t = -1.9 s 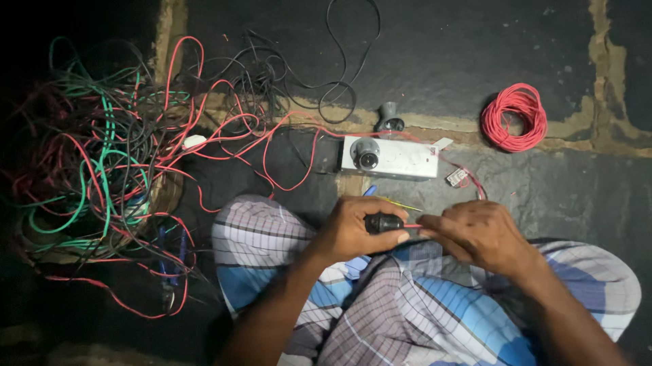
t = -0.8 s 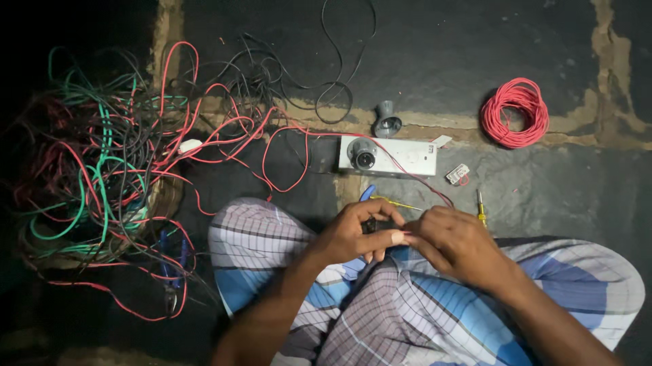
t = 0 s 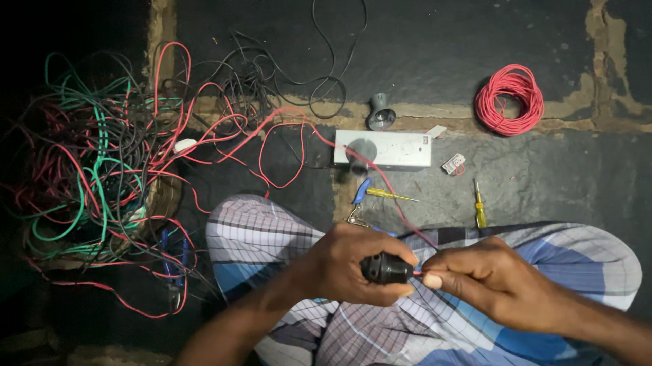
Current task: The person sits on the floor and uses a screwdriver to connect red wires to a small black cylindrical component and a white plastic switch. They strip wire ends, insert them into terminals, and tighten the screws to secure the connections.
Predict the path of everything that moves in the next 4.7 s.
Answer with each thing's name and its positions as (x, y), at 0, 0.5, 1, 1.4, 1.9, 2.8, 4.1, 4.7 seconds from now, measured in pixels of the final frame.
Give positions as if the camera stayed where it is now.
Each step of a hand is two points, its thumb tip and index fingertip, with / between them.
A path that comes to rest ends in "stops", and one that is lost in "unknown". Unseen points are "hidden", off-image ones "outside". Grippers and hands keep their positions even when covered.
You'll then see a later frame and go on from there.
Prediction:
black cylindrical bulb holder: (386, 269) (378, 252) (375, 222) (362, 209) (363, 210) (369, 206) (359, 210) (357, 207)
red and black twin wire: (392, 193) (411, 190) (318, 177) (314, 168) (314, 168) (404, 183) (401, 180) (396, 192)
left hand: (403, 295)/(406, 262) (390, 272)/(404, 242) (368, 188)/(391, 176) (359, 179)/(383, 184) (356, 186)/(377, 199) (383, 222)/(384, 198) (380, 217)/(382, 199) (378, 215)/(377, 201)
right hand: (430, 283)/(425, 282) (418, 277)/(431, 261) (381, 244)/(376, 204) (406, 219)/(404, 186) (394, 221)/(393, 202) (408, 215)/(408, 207) (394, 210)/(393, 207) (392, 220)/(393, 209)

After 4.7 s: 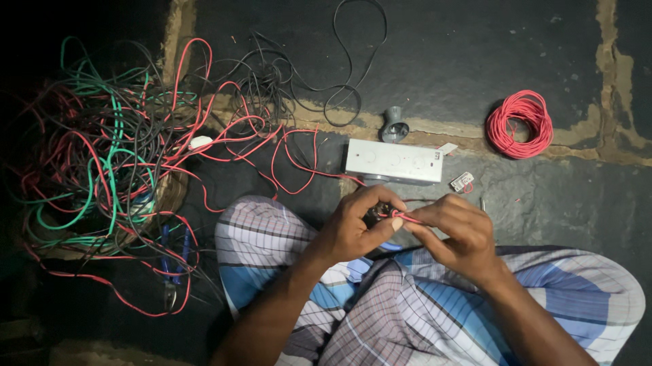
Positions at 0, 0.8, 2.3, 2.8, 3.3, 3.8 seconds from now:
red and black twin wire: (416, 201) (411, 205) (402, 216) (397, 212) (401, 211) (403, 209)
left hand: (397, 221)/(398, 208) (392, 226)/(396, 214) (385, 197)/(394, 207) (385, 199)/(403, 195) (387, 217)/(399, 189) (394, 217)/(399, 190)

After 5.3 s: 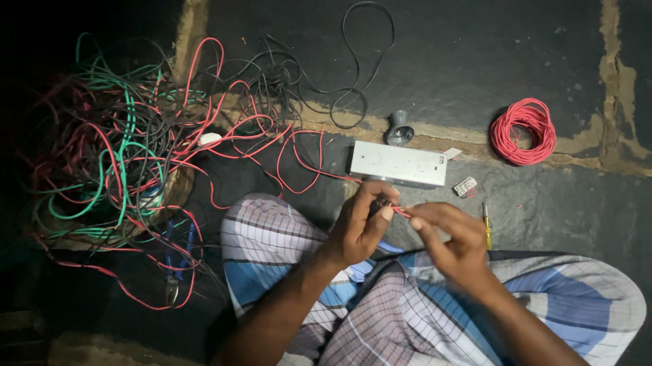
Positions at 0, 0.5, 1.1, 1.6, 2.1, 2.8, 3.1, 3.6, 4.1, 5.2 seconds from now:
black cylindrical bulb holder: (380, 206) (391, 212) (387, 214) (380, 217) (378, 219) (378, 214) (389, 226) (393, 244) (385, 249) (381, 230)
red and black twin wire: (402, 212) (410, 201) (413, 198) (414, 201) (414, 200) (422, 199) (422, 197) (417, 201) (413, 191) (411, 205)
left hand: (388, 209)/(391, 192) (394, 219)/(403, 190) (386, 208)/(397, 206) (378, 201)/(391, 207) (371, 196)/(392, 212) (398, 227)/(396, 210) (413, 238)/(410, 212) (409, 248)/(404, 234) (403, 243)/(398, 232) (400, 236)/(394, 227)
right hand: (415, 221)/(413, 214) (406, 224)/(409, 221) (405, 226)/(411, 222) (411, 229)/(416, 227) (419, 233)/(424, 229) (423, 230)/(422, 223) (424, 240)/(422, 221) (427, 251)/(426, 242) (423, 249)/(426, 239) (422, 237)/(419, 234)

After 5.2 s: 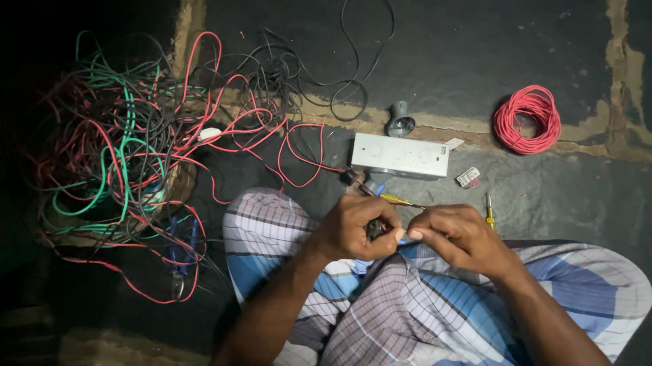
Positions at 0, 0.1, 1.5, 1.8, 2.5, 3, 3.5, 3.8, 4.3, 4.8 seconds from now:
black cylindrical bulb holder: (377, 229) (375, 229) (362, 200) (342, 193) (268, 205) (386, 240) (510, 326) (510, 326) (478, 249) (514, 267)
red and black twin wire: (407, 203) (406, 204) (409, 203) (390, 200) (341, 244) (525, 235) (389, 156) (366, 123) (279, 107) (361, 164)
left hand: (397, 234)/(391, 226) (394, 235)/(388, 229) (374, 186)/(380, 183) (363, 179)/(364, 186) (284, 207)/(284, 210) (400, 261)/(404, 245) (415, 178)/(416, 173) (324, 95)/(319, 97) outside (269, 165)/(267, 167)
right hand: (420, 235)/(416, 232) (420, 237)/(416, 234) (411, 213)/(407, 200) (424, 168)/(406, 172) (345, 196)/(328, 187) (443, 149)/(436, 130) (483, 218)/(472, 174) (428, 207)/(418, 195) (444, 232)/(443, 220) (450, 245)/(465, 224)

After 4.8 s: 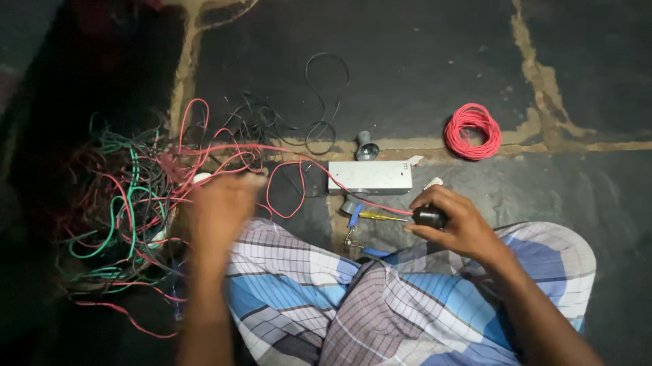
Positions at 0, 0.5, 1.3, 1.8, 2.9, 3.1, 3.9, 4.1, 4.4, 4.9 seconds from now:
black cylindrical bulb holder: (432, 218) (399, 187) (387, 186) (390, 193) (383, 189) (383, 191) (381, 192) (381, 186) (388, 183) (376, 182)
red and black twin wire: (326, 173) (352, 155) (353, 157) (348, 161) (355, 155) (355, 155) (354, 154) (355, 155) (348, 159) (349, 154)
left hand: (253, 183)/(253, 187) (391, 218)/(391, 194) (385, 216)/(385, 189) (384, 214)/(388, 192) (382, 205)/(379, 199) (383, 204)/(380, 207) (383, 211)/(380, 197) (378, 187)/(375, 188) (381, 205)/(371, 200) (391, 203)/(384, 189)
right hand: (410, 231)/(417, 210) (392, 225)/(397, 184) (408, 216)/(407, 194) (417, 201)/(411, 222) (407, 214)/(405, 191) (405, 216)/(403, 193) (405, 216)/(402, 195) (404, 209)/(399, 194) (411, 195)/(403, 191) (400, 198)/(395, 197)

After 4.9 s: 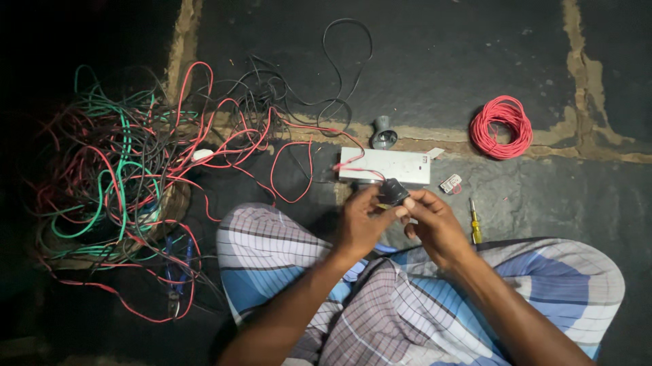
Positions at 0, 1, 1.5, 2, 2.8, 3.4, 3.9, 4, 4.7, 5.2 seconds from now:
black cylindrical bulb holder: (393, 193) (401, 206) (403, 210) (405, 201) (564, 145) (398, 171) (276, 189) (261, 182) (272, 167) (272, 167)
red and black twin wire: (360, 149) (383, 147) (382, 148) (386, 150) (403, 172) (116, 178) (168, 151) (179, 149) (236, 200) (236, 200)
grey bulb socket: hidden (364, 187) (364, 187) (364, 187) (364, 187) (364, 187) (364, 187) (364, 187) (402, 202) (389, 207)
left hand: (402, 210)/(395, 192) (387, 215)/(392, 196) (393, 221)/(390, 200) (394, 210)/(393, 192) (318, 175)/(318, 170) (78, 148)/(70, 146) (128, 125)/(120, 121) (150, 124)/(143, 120) (367, 169)/(367, 171) (362, 195)/(373, 185)
right hand: (411, 203)/(405, 200) (409, 223)/(410, 195) (406, 228)/(409, 200) (410, 220)/(413, 193) (590, 155)/(558, 166) (387, 190)/(382, 196) (396, 197)/(392, 193) (404, 191)/(401, 189) (402, 209)/(412, 202) (387, 219)/(387, 209)

